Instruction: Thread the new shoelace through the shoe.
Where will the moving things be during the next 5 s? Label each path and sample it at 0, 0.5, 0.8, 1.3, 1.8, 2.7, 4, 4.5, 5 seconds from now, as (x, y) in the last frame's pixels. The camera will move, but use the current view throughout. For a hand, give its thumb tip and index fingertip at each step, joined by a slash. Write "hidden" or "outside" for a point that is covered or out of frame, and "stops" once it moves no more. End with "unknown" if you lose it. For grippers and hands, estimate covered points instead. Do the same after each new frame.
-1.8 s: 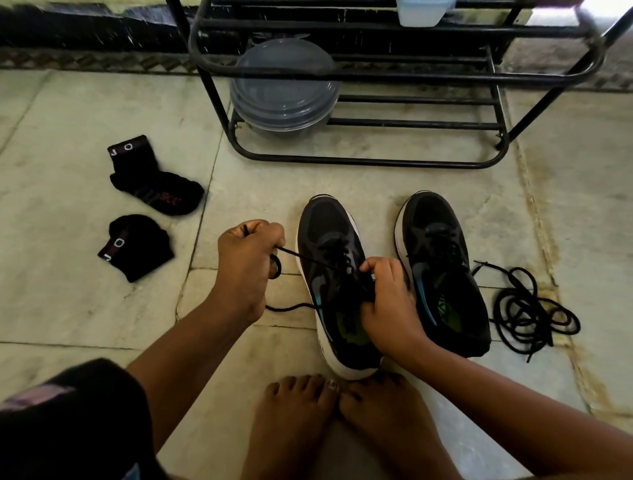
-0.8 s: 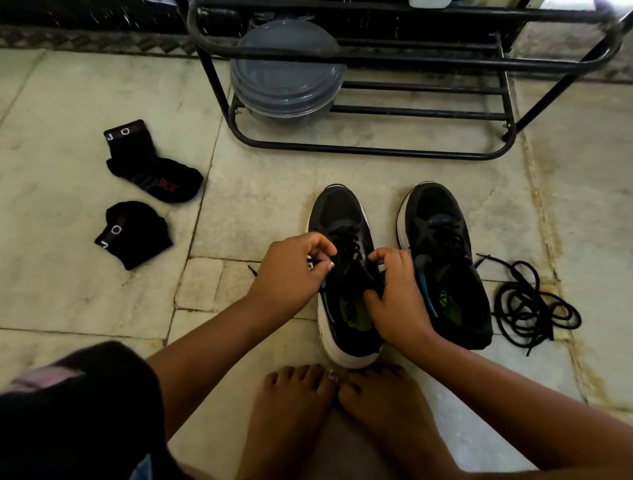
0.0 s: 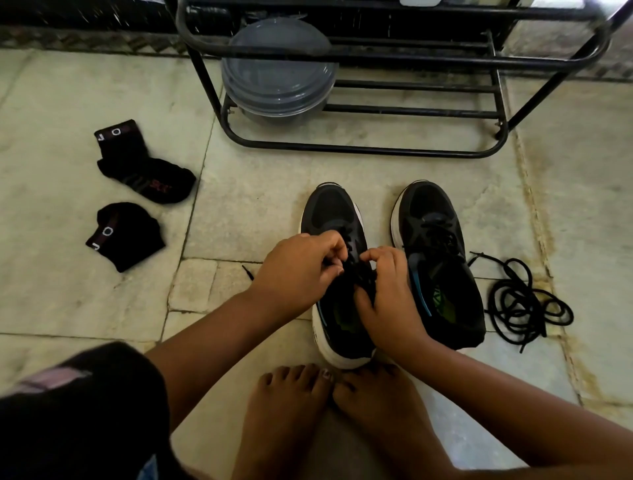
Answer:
new black shoelace: (344, 262) (343, 268) (335, 266) (331, 267) (372, 239) (342, 254) (351, 257) (353, 248) (339, 261)
left hand: (343, 265)/(345, 258) (348, 277)/(342, 264) (334, 266)/(333, 260) (331, 268)/(329, 257) (334, 269)/(319, 236) (341, 280)/(335, 248) (293, 291)/(264, 258) (340, 236)/(350, 255) (299, 231)/(307, 230)
right hand: (357, 285)/(361, 257) (350, 276)/(350, 261) (354, 272)/(346, 263) (333, 268)/(335, 266) (416, 182)/(424, 183) (344, 245)/(333, 266) (385, 224)/(378, 247) (365, 240)/(360, 259) (373, 306)/(375, 315)

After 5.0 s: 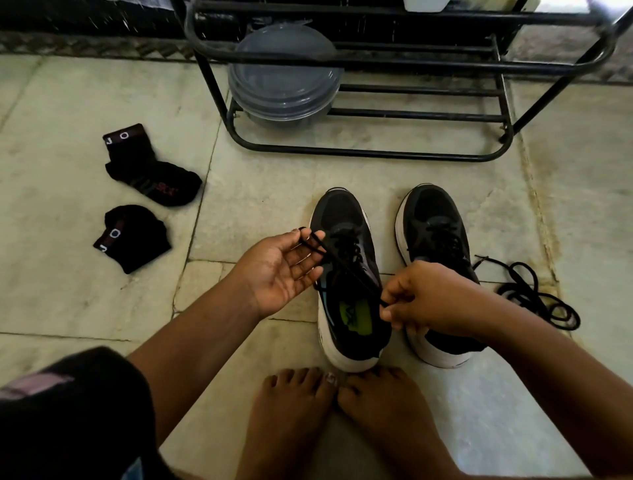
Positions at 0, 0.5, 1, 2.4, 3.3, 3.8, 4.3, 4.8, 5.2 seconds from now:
new black shoelace: (344, 264) (352, 251) (360, 263) (360, 266) (335, 270) (325, 292) (319, 294) (344, 259) (348, 264)
left hand: (304, 234)/(312, 233) (304, 231)/(317, 219) (352, 270)/(360, 272) (353, 271)/(357, 272) (312, 220)/(320, 222) (298, 296)/(271, 309) (288, 300)/(274, 296) (328, 283)/(331, 269) (341, 275)/(323, 302)
right hand: (378, 309)/(380, 318) (384, 250)/(383, 257) (372, 258)/(370, 263) (360, 280)/(363, 275) (360, 279)/(361, 266) (366, 284)/(364, 273) (360, 291)/(364, 282) (376, 280)/(370, 272) (367, 284)/(375, 282)

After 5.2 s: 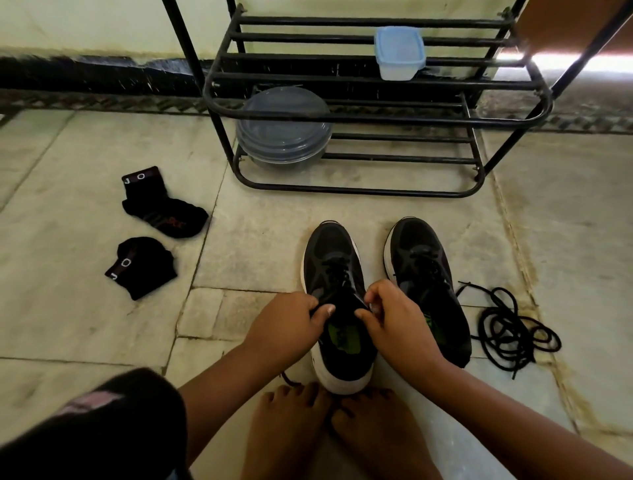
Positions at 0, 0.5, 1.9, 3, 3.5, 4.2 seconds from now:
new black shoelace: (338, 287) (338, 308) (338, 303) (334, 278) (336, 289) (338, 297)
left hand: (332, 297)/(316, 323) (343, 326)/(338, 343) (336, 303)/(351, 287) (308, 276)/(316, 276) (285, 297)/(291, 293) (315, 295)/(318, 297)
right hand: (356, 305)/(363, 303) (337, 306)/(340, 326) (343, 313)/(348, 316) (358, 279)/(344, 277) (392, 284)/(374, 281) (365, 299)/(364, 307)

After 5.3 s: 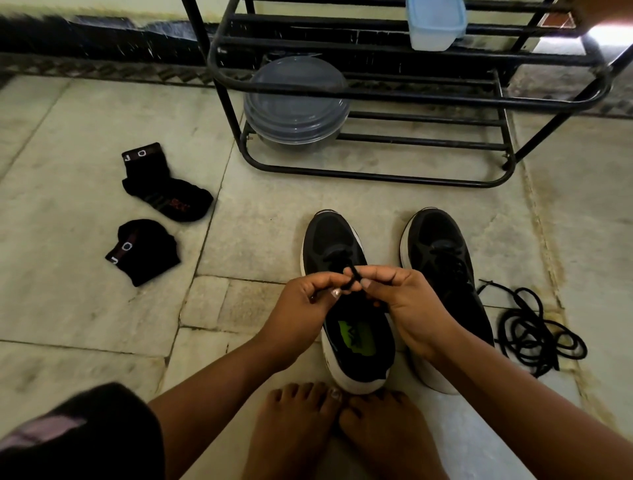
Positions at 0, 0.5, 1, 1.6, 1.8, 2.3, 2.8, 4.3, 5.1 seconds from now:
new black shoelace: (353, 278) (356, 290) (351, 287) (353, 287) (353, 288) (353, 287) (353, 292) (354, 279) (349, 287)
left hand: (338, 287)/(357, 280) (351, 298)/(349, 283) (350, 294)/(351, 286) (351, 292)/(353, 271) (348, 285)/(347, 265) (363, 298)/(341, 264) (358, 298)/(350, 277) (349, 283)/(356, 289) (345, 287)/(349, 286)
right hand: (360, 279)/(344, 269) (358, 288)/(355, 282) (349, 298)/(338, 281) (356, 286)/(347, 285) (357, 284)/(347, 286) (358, 296)/(348, 290) (357, 296)/(354, 291) (356, 283)/(356, 284) (350, 292)/(358, 291)

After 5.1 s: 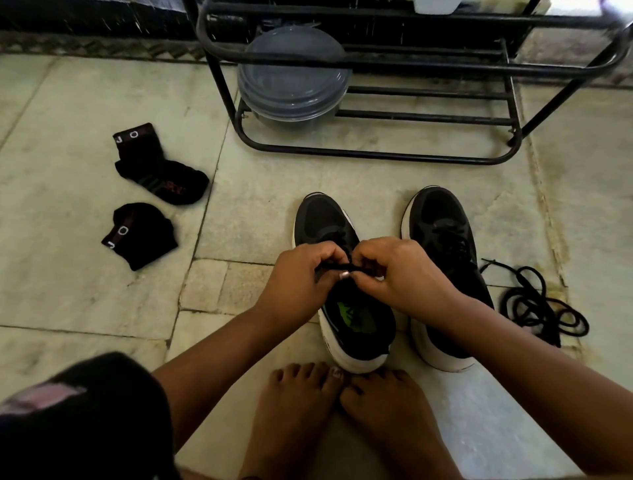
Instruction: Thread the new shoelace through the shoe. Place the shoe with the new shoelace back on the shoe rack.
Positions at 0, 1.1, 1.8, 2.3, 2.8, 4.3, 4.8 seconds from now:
black sneaker with white sole: (344, 284) (344, 284) (344, 284) (368, 270) (374, 269) hidden hidden
black sneaker with white sole: (446, 272) (446, 272) (446, 272) (446, 276) (433, 272) hidden hidden
new black shoelace: (349, 267) (351, 260) (351, 259) (366, 248) (369, 243) hidden hidden
left hand: (346, 268)/(349, 266) (339, 253)/(346, 254) (331, 252)/(325, 254) (365, 280)/(345, 256) (361, 290)/(355, 257) (455, 112)/(495, 17) unknown
right hand: (350, 272)/(359, 271) (363, 267)/(365, 263) (379, 260)/(391, 261) (435, 276)/(437, 254) (367, 410)/(373, 406) outside unknown

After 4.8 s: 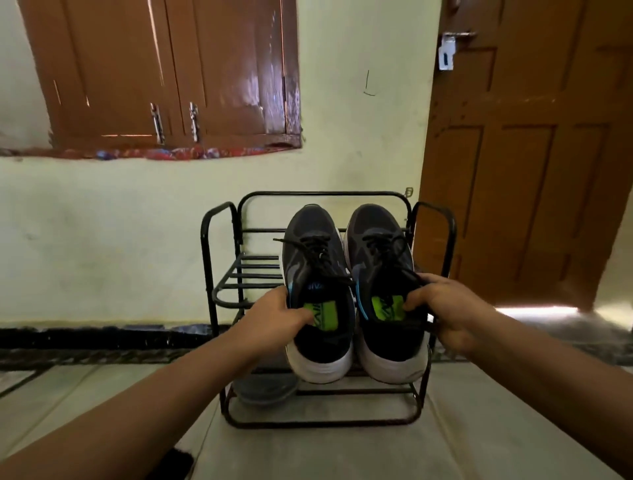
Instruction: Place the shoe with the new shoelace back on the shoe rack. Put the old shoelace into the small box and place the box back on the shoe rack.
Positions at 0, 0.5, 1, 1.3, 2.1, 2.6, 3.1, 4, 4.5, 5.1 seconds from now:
black sneaker with white sole: (316, 292) (311, 264) (315, 271) (315, 268) (315, 260) (316, 259) (316, 260) (316, 260) (316, 260) hidden
black sneaker with white sole: (385, 292) (357, 266) (356, 271) (353, 270) (351, 260) (352, 260) (353, 260) (353, 260) (353, 260) hidden
new black shoelace: (314, 251) (310, 234) (312, 241) (311, 241) (311, 235) (312, 234) (312, 235) (312, 235) (312, 235) hidden
small box with blue lid: (339, 329) (339, 329) (339, 329) (339, 329) (339, 329) (339, 329) (339, 329) (339, 325) (350, 327) (351, 462)
left hand: (315, 314)/(318, 301) (305, 269)/(306, 272) (307, 247)/(314, 265) (328, 289)/(312, 257) (330, 279)/(304, 262) (328, 278)/(304, 262) (326, 299)/(320, 289) (336, 333)/(331, 320) (352, 346)/(343, 332) outside/(330, 430)
right hand: (405, 312)/(392, 279) (363, 270)/(360, 266) (364, 250)/(352, 261) (350, 259)/(365, 253) (340, 274)/(360, 253) (336, 279)/(354, 257) (356, 296)/(353, 290) (350, 331)/(350, 320) (361, 345)/(357, 328) outside/(363, 477)

